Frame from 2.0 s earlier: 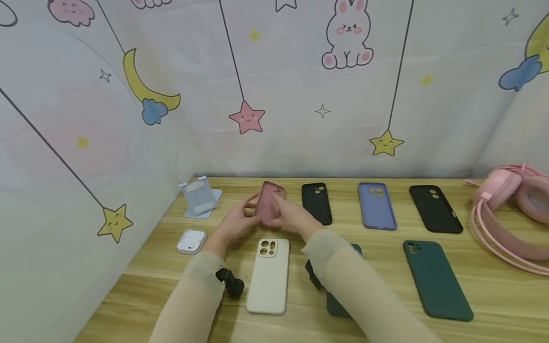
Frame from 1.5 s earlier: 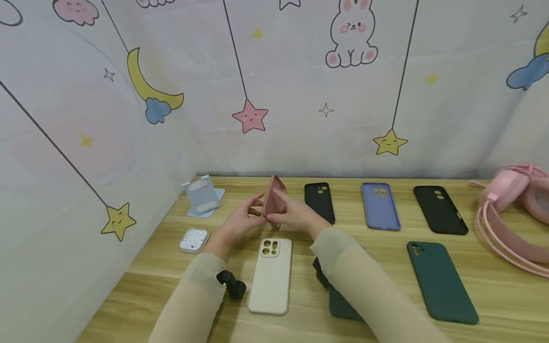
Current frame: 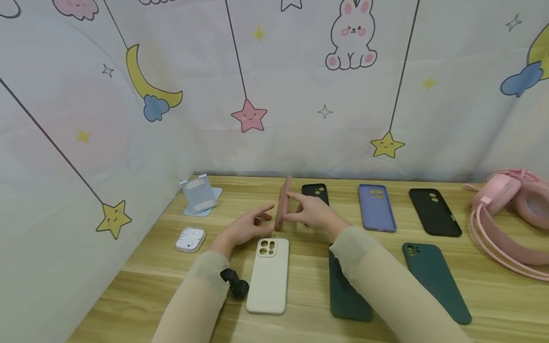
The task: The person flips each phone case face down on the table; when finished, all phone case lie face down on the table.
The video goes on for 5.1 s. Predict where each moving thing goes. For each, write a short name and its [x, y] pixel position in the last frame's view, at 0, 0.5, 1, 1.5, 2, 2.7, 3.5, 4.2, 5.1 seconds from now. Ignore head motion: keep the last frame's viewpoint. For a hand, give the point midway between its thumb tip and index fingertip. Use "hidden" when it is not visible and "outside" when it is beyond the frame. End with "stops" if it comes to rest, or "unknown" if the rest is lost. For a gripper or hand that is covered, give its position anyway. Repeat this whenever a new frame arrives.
pink phone case: [283, 203] [283, 203] [278, 204] [273, 209] [267, 206] stops
left hand: [269, 216] [269, 216] [267, 215] [260, 220] [254, 217] [253, 214] [286, 203] [305, 213] [307, 213]
right hand: [280, 203] [282, 205] [278, 207] [276, 214] [297, 205] [322, 206] [325, 204] [319, 210] [322, 212]

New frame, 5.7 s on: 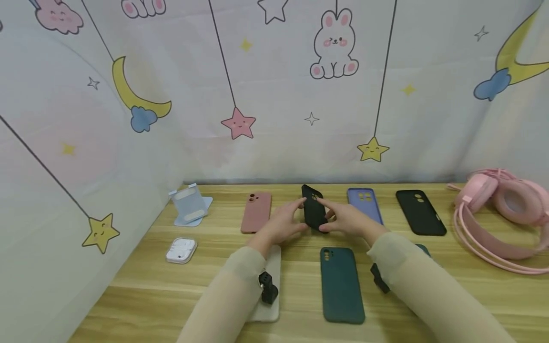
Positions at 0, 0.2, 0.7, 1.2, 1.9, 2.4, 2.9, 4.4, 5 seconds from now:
black phone case: [314, 208] [316, 207] [316, 206] [321, 206] [326, 206] [325, 212] [318, 212] stops
left hand: [302, 210] [304, 209] [306, 205] [310, 208] [313, 215] [312, 218] [307, 218] [323, 208] [349, 214]
right hand: [312, 212] [312, 211] [309, 205] [310, 207] [319, 209] [328, 214] [324, 218] [349, 212] [364, 216]

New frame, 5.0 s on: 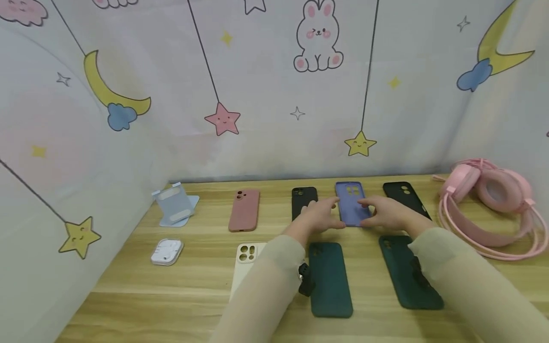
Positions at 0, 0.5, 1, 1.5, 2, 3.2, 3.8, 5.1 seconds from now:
left hand: [337, 209] [341, 216] [341, 215] [340, 217] [340, 215] [341, 203] [345, 208] [348, 217]
right hand: [352, 211] [354, 215] [355, 215] [358, 214] [356, 215] [343, 203] [343, 203] [361, 208]

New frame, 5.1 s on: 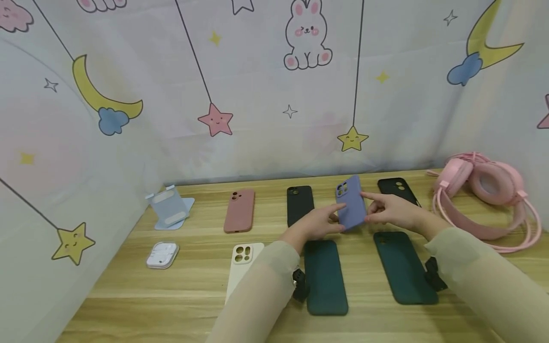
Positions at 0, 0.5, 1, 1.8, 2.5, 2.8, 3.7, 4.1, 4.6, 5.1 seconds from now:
larger black phone case: [400, 198] [400, 198] [400, 198] [400, 198] [400, 198] [399, 201] [399, 201] [398, 206] [396, 207] [393, 207]
left hand: [341, 214] [339, 214] [336, 214] [347, 217] [355, 210] [361, 214] [370, 208] [364, 208] [371, 208] [377, 212]
right hand: [355, 204] [355, 208] [355, 215] [376, 210] [388, 215] [385, 220] [394, 212] [390, 221] [392, 213] [395, 214]

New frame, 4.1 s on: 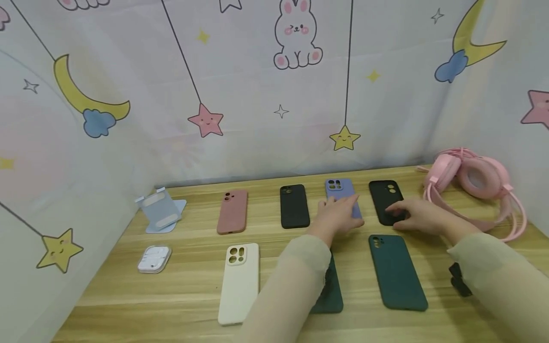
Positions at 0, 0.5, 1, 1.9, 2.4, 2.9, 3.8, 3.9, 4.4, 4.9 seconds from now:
left hand: [357, 206] [364, 206] [369, 210] [374, 211] [375, 202] [379, 199] [386, 212] stops
right hand: [382, 218] [384, 210] [387, 211] [386, 212] [383, 204] [378, 200] [388, 197] [390, 197] [398, 203] [395, 209]

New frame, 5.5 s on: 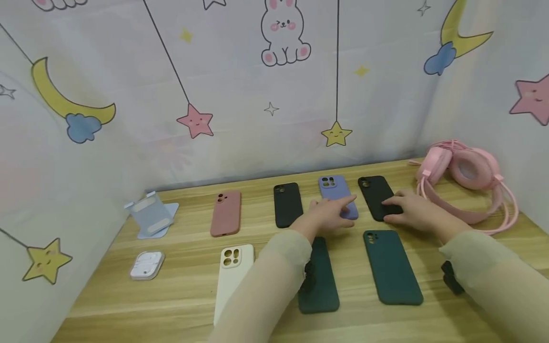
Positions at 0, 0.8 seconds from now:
left hand: [351, 207] [312, 205]

